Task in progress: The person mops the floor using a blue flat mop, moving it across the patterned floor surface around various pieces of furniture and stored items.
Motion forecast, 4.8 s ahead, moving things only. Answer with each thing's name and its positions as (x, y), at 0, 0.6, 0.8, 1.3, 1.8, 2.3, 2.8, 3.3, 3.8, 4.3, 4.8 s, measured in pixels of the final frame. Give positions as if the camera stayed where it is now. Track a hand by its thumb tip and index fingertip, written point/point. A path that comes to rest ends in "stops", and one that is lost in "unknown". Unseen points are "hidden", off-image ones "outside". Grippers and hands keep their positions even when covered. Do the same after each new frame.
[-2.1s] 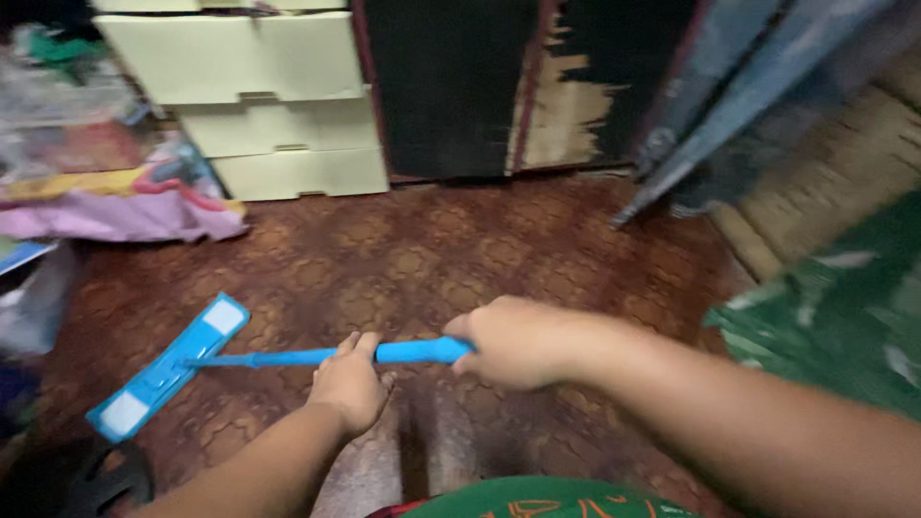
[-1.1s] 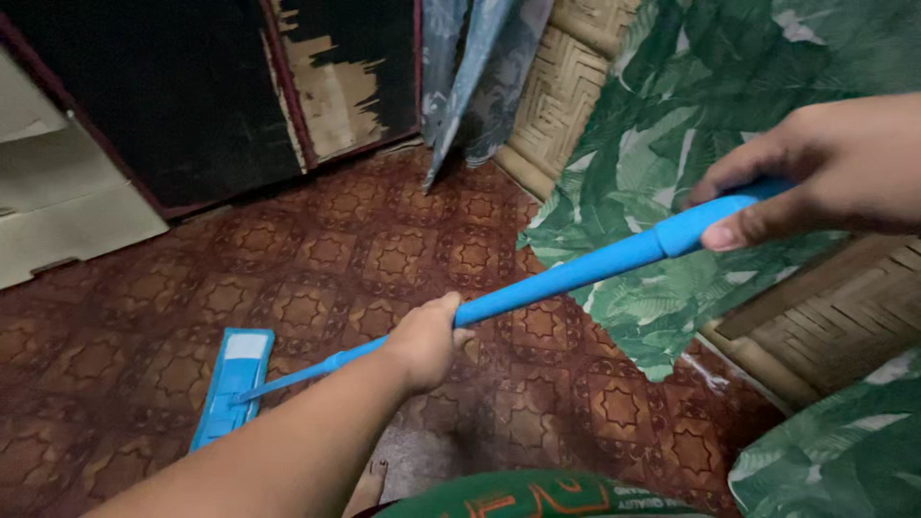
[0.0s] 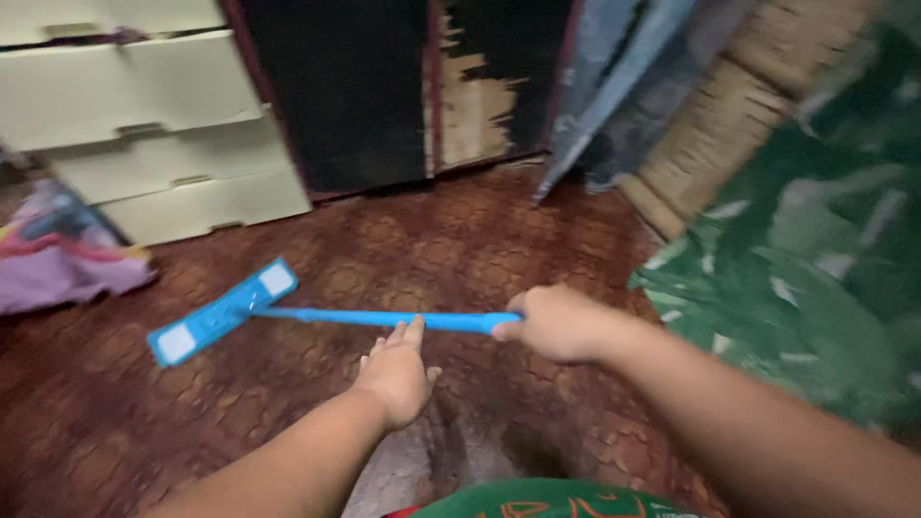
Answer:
blue flat mop: (338, 317) (524, 377) (501, 361) (379, 257) (335, 246) (510, 340) (505, 317) (414, 219) (435, 262) (415, 254) (403, 254)
left hand: (435, 372)/(414, 313) (639, 428)/(640, 392) (565, 394)/(564, 394) (458, 366)/(440, 295) (395, 357)/(378, 289) (596, 386)/(579, 339) (530, 371)/(518, 331) (444, 339)/(415, 288) (490, 345)/(466, 287) (479, 342)/(456, 283) (481, 333)/(480, 277)
right hand: (500, 335)/(516, 331) outside (872, 494)/(864, 501) (480, 275)/(500, 269) (433, 277)/(454, 276) (848, 472)/(842, 470) (678, 464)/(654, 435) (507, 264)/(500, 255) (551, 361)/(550, 340) (513, 325)/(514, 308) (495, 330)/(503, 321)

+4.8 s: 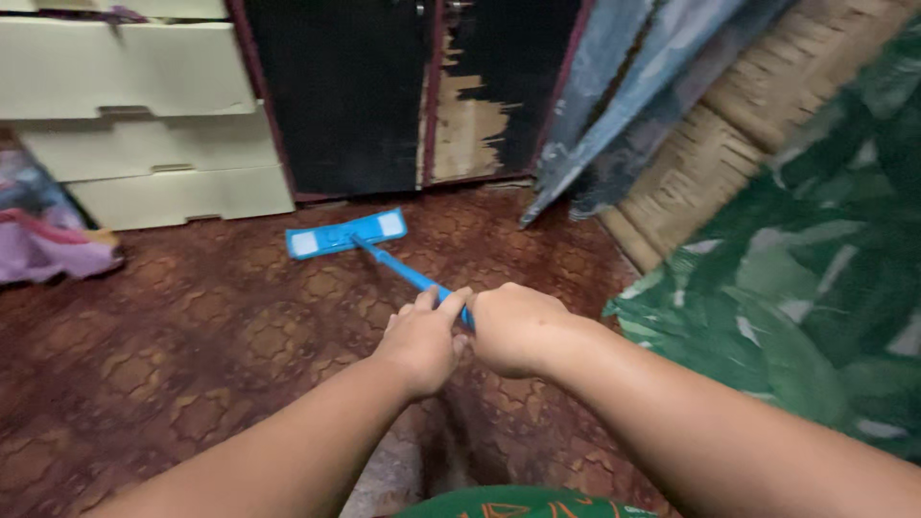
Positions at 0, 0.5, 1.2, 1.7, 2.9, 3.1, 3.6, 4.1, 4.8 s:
blue flat mop: (391, 262) (486, 313) (503, 356) (416, 310) (504, 351) (558, 380) (805, 506) outside outside
left hand: (463, 346)/(466, 291) (528, 371)/(533, 326) (558, 404)/(558, 363) (480, 377)/(482, 335) (542, 379)/(536, 338) (606, 404)/(594, 365) outside/(830, 512) outside outside
right hand: (477, 345)/(486, 336) (686, 436)/(645, 367) (825, 488)/(796, 457) (538, 418)/(549, 390) (778, 445)/(774, 429) outside outside unknown

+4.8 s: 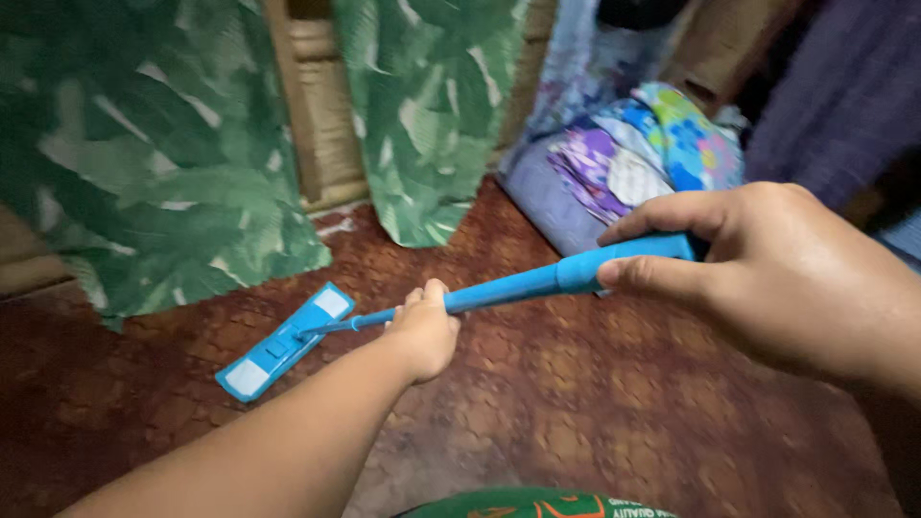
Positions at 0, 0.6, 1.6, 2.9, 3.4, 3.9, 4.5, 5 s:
blue flat mop: (377, 318) (470, 393) (323, 260) (475, 374) (398, 326) (321, 286) (233, 358) outside
left hand: (457, 321)/(445, 295) (532, 428)/(526, 394) (382, 344)/(379, 261) (566, 417)/(568, 375) (486, 350)/(490, 320) (382, 331)/(388, 306) (333, 371)/(319, 349) (282, 453)/(239, 432)
right hand: (620, 283)/(628, 274) outside/(708, 479) (376, 297)/(390, 286) (843, 447)/(814, 403) (582, 350)/(583, 323) (394, 341)/(395, 315) (375, 379)/(352, 344) (361, 411)/(317, 389)

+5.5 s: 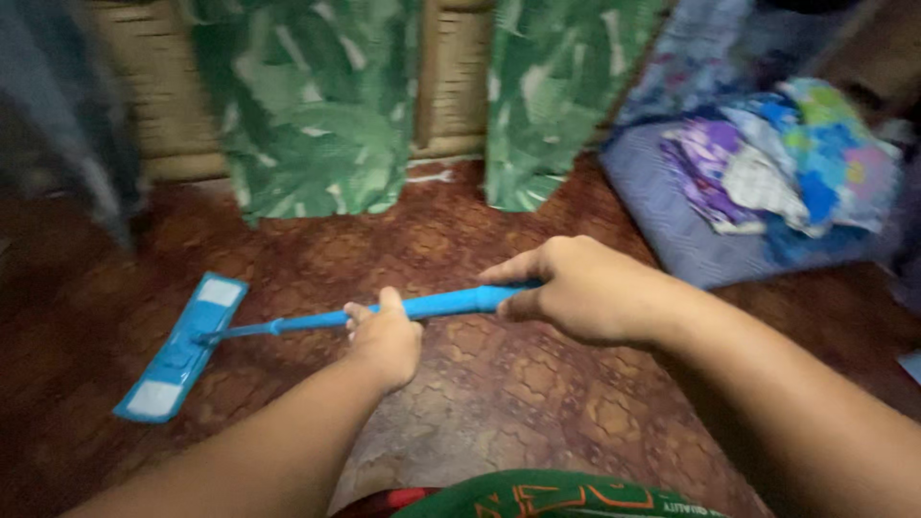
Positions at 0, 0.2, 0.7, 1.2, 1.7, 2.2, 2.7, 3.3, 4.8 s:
blue flat mop: (305, 322) (379, 293) (529, 304) (567, 332) (476, 283) (320, 310) (352, 318) (495, 305) (513, 212)
left hand: (419, 327)/(392, 300) (481, 320)/(460, 290) (580, 359)/(600, 331) (617, 396)/(637, 394) (524, 342)/(535, 329) (395, 347)/(398, 329) (438, 339)/(421, 306) (556, 368)/(553, 335) (522, 295)/(515, 235)
right hand: (500, 315)/(486, 279) (556, 334)/(547, 297) (674, 420)/(687, 394) (727, 488)/(741, 457) (615, 419)/(613, 377) (496, 363)/(480, 328) (555, 336)/(542, 302) (673, 419)/(682, 401) (556, 265)/(568, 265)

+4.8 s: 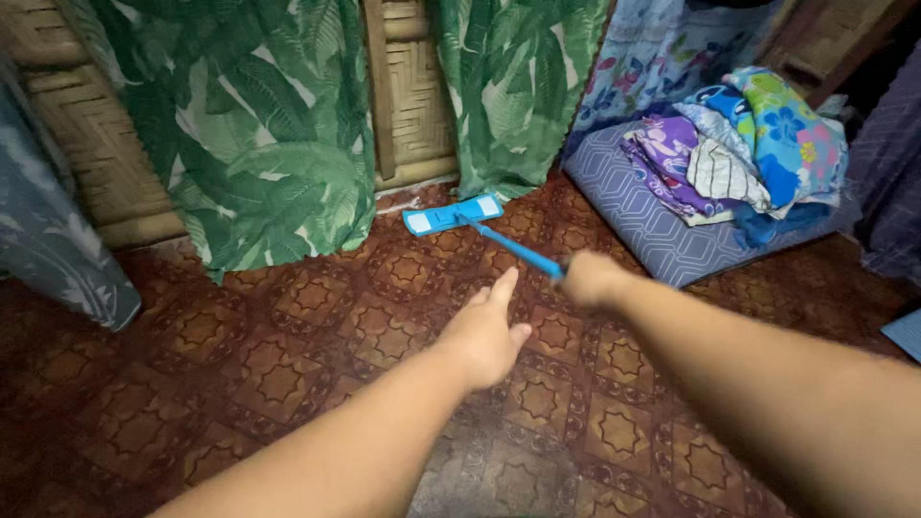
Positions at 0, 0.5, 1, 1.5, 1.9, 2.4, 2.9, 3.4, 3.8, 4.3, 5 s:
blue flat mop: (497, 237) (583, 312) (590, 407) (446, 284) (430, 268) (531, 373) (461, 362) (336, 289) (319, 298) (475, 382) (351, 354)
left hand: (525, 330)/(507, 266) (623, 404)/(633, 324) (696, 506)/(692, 475) (508, 362)/(508, 300) (488, 360)/(484, 303) (609, 446)/(617, 415) (522, 401)/(523, 376) (409, 378)/(383, 315) (417, 375)/(384, 312) (582, 429)/(587, 392) (425, 387)/(414, 339)
right hand: (550, 287)/(561, 284) (805, 438)/(800, 413) outside (538, 361)/(540, 338) (518, 353)/(521, 334) outside (786, 510)/(734, 432) (441, 325)/(442, 303) (439, 341)/(437, 312) (910, 492)/(842, 426) (547, 401)/(531, 356)

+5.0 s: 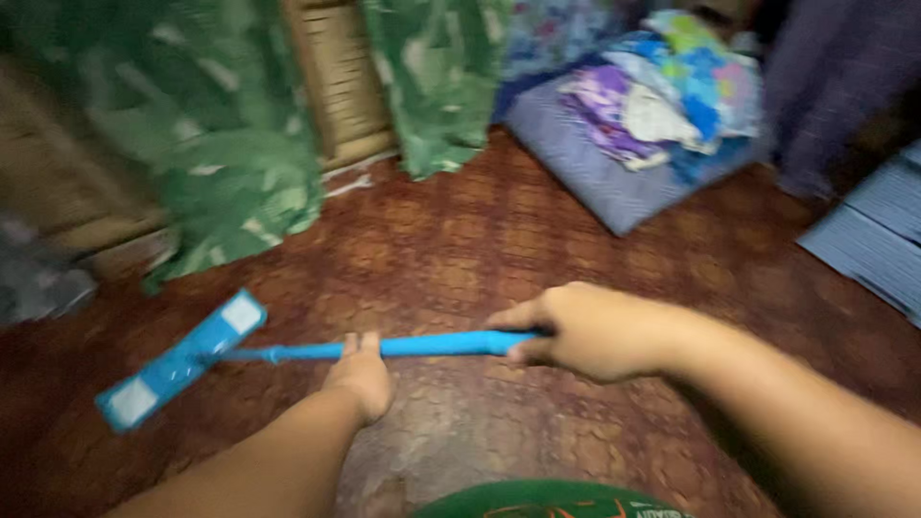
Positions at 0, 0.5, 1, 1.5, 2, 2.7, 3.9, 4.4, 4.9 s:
blue flat mop: (302, 353) (166, 277) (174, 277) (289, 327) (429, 339) (641, 337) (538, 139) (574, 155) (677, 187)
left hand: (389, 374)/(371, 328) (273, 360)/(213, 319) (282, 360)/(229, 325) (407, 342)/(378, 285) (530, 356)/(534, 317) (687, 396)/(688, 376) (555, 189)/(558, 145) (596, 205)/(589, 166) (717, 261)/(730, 212)
right hand: (503, 367)/(485, 326) (288, 264)/(294, 255) (296, 281)/(299, 266) (499, 303)/(481, 271) (740, 351)/(713, 316) outside (594, 175)/(594, 176) (663, 199)/(662, 196) (846, 251)/(829, 239)

